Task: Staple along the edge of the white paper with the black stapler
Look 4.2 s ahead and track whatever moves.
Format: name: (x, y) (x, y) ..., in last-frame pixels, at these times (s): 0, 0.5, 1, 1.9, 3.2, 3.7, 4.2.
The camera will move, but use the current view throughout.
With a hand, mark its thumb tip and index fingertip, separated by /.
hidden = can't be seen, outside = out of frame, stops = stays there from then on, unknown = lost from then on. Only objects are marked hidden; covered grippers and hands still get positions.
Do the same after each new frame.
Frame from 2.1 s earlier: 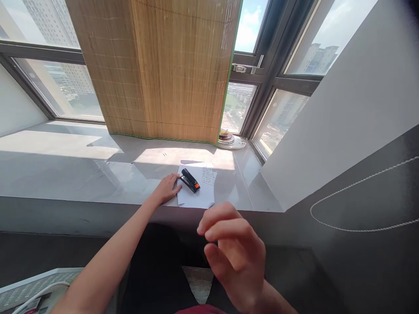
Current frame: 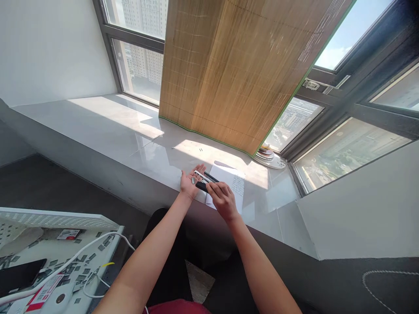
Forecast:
black stapler: (209, 183) (227, 189) stops
small strip of staples: (193, 181) (193, 181) hidden hidden (263, 171) stops
small strip of staples: (201, 149) (201, 149) (201, 149) (201, 149) hidden (200, 173) (204, 176)
left hand: (183, 169)/(199, 163) (184, 168)/(199, 164) (184, 167)/(200, 164) (197, 172)/(195, 175) (201, 164)/(206, 163) (202, 175)/(206, 171) (203, 174)/(206, 176)
right hand: (214, 191)/(205, 185) (224, 188)/(227, 185) (195, 179)/(192, 179) unknown

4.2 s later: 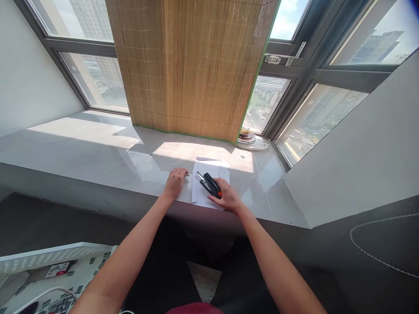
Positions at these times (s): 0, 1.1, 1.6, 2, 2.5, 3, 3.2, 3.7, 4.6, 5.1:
black stapler: (211, 186) (210, 184) (212, 185) (212, 184) (212, 184) (212, 184) (212, 184) (223, 182) (245, 187) (253, 188)
small strip of staples: (187, 175) (198, 178) (199, 179) hidden hidden hidden hidden hidden hidden hidden
left hand: (185, 175)/(188, 175) (197, 178)/(202, 176) (198, 179)/(201, 178) (199, 180)/(202, 179) (199, 181)/(202, 179) (200, 180)/(202, 179) (200, 180)/(202, 178) (201, 181)/(203, 182) (205, 185)/(204, 184) (205, 186)/(207, 185)
right hand: (210, 193)/(211, 182) (215, 190)/(213, 181) (215, 191)/(213, 181) (215, 190)/(213, 181) (215, 190)/(213, 181) (215, 190)/(214, 181) (215, 190)/(213, 180) (226, 183)/(224, 176) (247, 188)/(245, 180) (258, 190)/(255, 181)

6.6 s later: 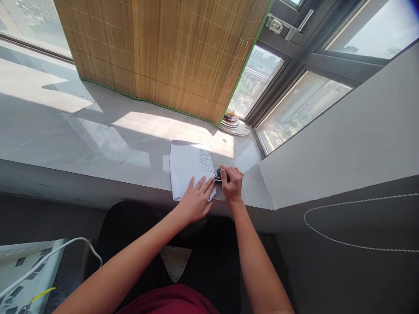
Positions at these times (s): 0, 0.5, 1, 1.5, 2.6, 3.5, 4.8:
black stapler: (224, 175) (223, 177) (222, 177) (222, 177) (222, 177) (195, 156) (195, 160)
left hand: (212, 203)/(218, 186) (211, 206)/(219, 188) (211, 205)/(218, 188) (210, 205)/(216, 189) (210, 205)/(216, 188) (141, 147)/(136, 138) (130, 148)/(125, 141)
right hand: (221, 171)/(217, 169) (222, 171)/(217, 167) (221, 171)/(217, 168) (220, 171)/(217, 168) (220, 172)/(217, 171) (196, 160)/(197, 157) (190, 141)/(197, 135)

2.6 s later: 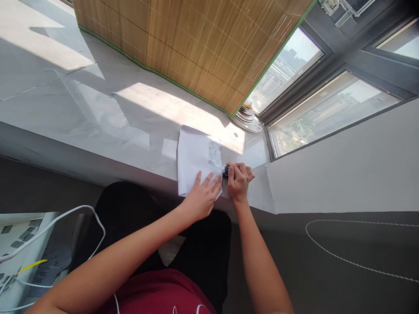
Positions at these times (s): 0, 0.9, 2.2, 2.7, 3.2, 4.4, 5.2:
black stapler: (231, 173) (207, 146) (202, 149) (151, 130) (191, 148) (203, 159) (203, 158)
white paper with handwriting: (200, 163) (196, 164) (200, 164) (149, 147) (189, 163) (198, 160) (198, 160)
left hand: (214, 200)/(223, 183) (148, 125)/(143, 114) (135, 125)/(130, 116) (100, 117)/(103, 109) (100, 117)/(103, 110) (177, 148)/(186, 143) (174, 140)/(183, 140)
right hand: (231, 167)/(226, 166) (207, 150)/(209, 148) (201, 129)/(208, 123) (151, 106)/(161, 100) (192, 125)/(200, 119) (208, 162)/(210, 159) (209, 164)/(213, 164)

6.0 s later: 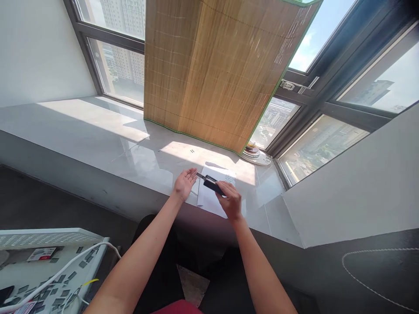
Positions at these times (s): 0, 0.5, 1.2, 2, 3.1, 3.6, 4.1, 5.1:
black stapler: (214, 186) (221, 187) (221, 191) stops
small strip of staples: hidden (192, 184) (190, 185) hidden hidden (256, 175) (250, 169) (251, 167)
left hand: (185, 169)/(193, 168) (185, 173)/(194, 169) (185, 173)/(191, 172) (180, 168)/(184, 169) (179, 174)/(182, 171) (179, 173)/(182, 171) (179, 173)/(183, 171) (192, 154)/(196, 150)
right hand: (217, 189)/(213, 184) (220, 189)/(221, 184) (191, 187)/(186, 189) (204, 190)/(198, 186) (208, 196)/(201, 189) (255, 176)/(251, 174) (250, 171)/(249, 170) (245, 183)/(244, 180)

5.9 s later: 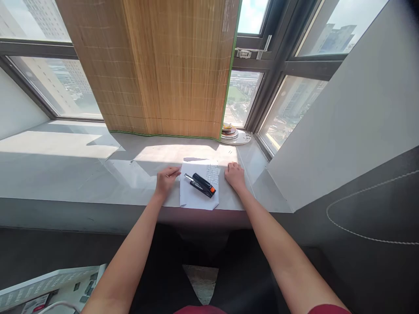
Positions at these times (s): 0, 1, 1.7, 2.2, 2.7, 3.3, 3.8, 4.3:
black stapler: (202, 185) (201, 185) (201, 185) (207, 183) (195, 192) (190, 190) (200, 181) (222, 181)
white paper with handwriting: (200, 185) (200, 185) (200, 185) (200, 185) (200, 185) (200, 185) (205, 183) (226, 184)
small strip of staples: (179, 171) (187, 181) (188, 181) hidden hidden hidden hidden hidden
left hand: (180, 171)/(182, 168) (190, 182)/(191, 181) (191, 181)/(192, 181) (187, 178)/(191, 174) (180, 171)/(194, 170) (180, 172)/(188, 170) (177, 176)/(178, 176) (179, 179)/(179, 177)
right hand: (229, 169)/(227, 168) (202, 189)/(201, 182) (202, 189)/(201, 181) (207, 187)/(206, 179) (193, 196)/(191, 186) (187, 195)/(185, 186) (200, 185)/(199, 177) (221, 184)/(220, 177)

